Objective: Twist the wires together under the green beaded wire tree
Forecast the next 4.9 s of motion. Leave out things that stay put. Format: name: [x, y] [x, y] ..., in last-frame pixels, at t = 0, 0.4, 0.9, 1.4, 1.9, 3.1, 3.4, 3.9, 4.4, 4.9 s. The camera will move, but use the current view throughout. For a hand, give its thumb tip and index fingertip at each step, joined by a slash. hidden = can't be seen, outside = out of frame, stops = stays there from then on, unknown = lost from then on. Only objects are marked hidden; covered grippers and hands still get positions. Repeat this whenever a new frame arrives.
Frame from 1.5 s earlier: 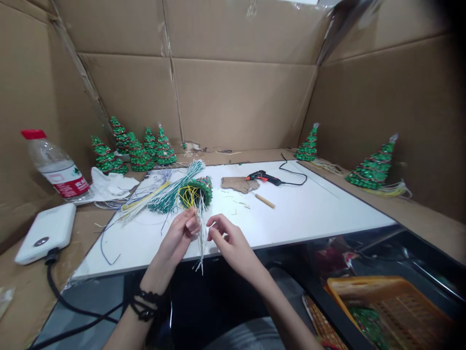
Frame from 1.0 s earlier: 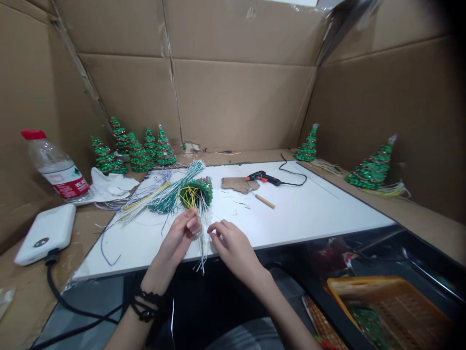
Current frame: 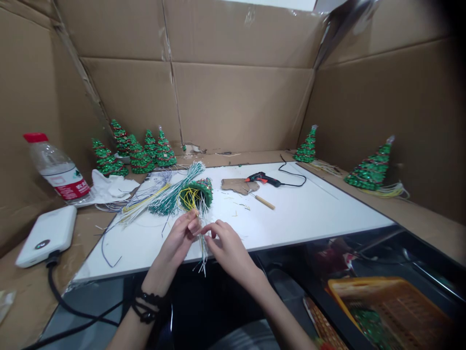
right hand: [209, 237]/[203, 236] [209, 234]/[206, 237] [211, 233]/[212, 241] [214, 226]/[217, 234] [207, 212]/[209, 216] [198, 197]/[200, 200] [198, 198]/[200, 203] [198, 198]/[200, 201] stops

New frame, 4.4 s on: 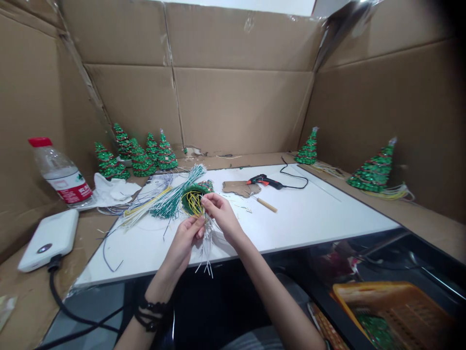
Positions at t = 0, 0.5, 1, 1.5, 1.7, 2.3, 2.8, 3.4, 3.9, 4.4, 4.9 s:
left hand: [207, 216]/[201, 228] [207, 216]/[201, 229] [207, 217]/[201, 230] [208, 217]/[201, 230] [209, 217]/[201, 232] [213, 220]/[207, 234] stops
right hand: [202, 198]/[203, 202] [201, 198]/[203, 202] [201, 198]/[203, 201] [200, 200]/[202, 202] [199, 201]/[201, 204] [205, 204]/[207, 211] [209, 205]/[213, 212] [211, 202]/[214, 212] [214, 201]/[222, 213] [212, 216]/[220, 224] [215, 217]/[224, 230]

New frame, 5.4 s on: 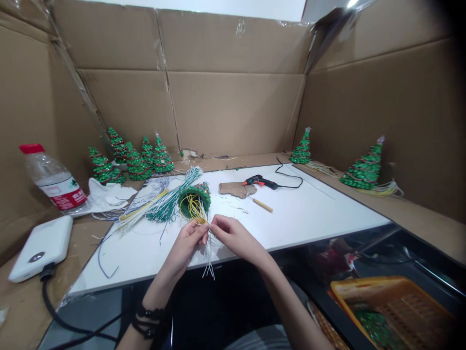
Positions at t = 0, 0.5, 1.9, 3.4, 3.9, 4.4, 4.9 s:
right hand: [210, 226]/[216, 236] [209, 228]/[215, 237] [203, 217]/[207, 222] [209, 206]/[214, 212] [204, 210]/[212, 216] [210, 218]/[205, 217] [212, 218]/[212, 225]

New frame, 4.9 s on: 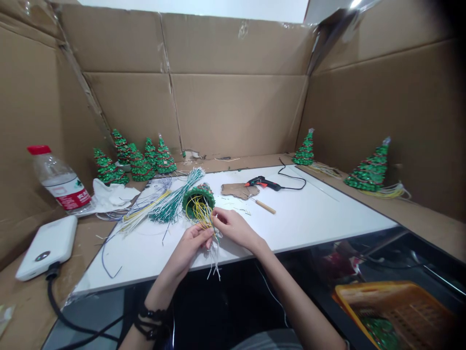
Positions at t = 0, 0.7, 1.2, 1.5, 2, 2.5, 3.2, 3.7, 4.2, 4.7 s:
right hand: [214, 219]/[214, 226] [218, 238]/[221, 242] [215, 235]/[218, 242] [217, 227]/[221, 233] [214, 228]/[217, 229] [218, 220]/[220, 228] [228, 234]/[227, 241] [219, 231]/[219, 239] [230, 237]/[229, 242] [220, 231]/[219, 238]

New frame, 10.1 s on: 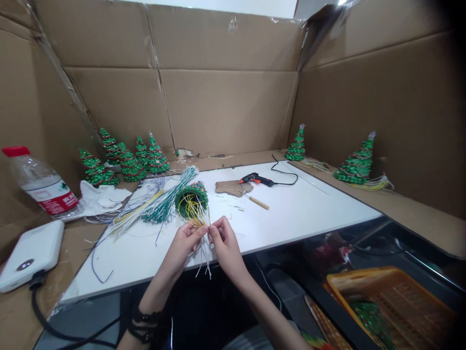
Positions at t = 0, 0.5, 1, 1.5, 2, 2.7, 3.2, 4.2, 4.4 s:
right hand: [212, 225]/[214, 233] [212, 224]/[213, 232] [211, 224]/[210, 230] [210, 230]/[205, 232] [213, 230]/[208, 230] [211, 231]/[206, 234] [210, 230]/[206, 236] [204, 229]/[203, 228] [205, 229]/[209, 238]

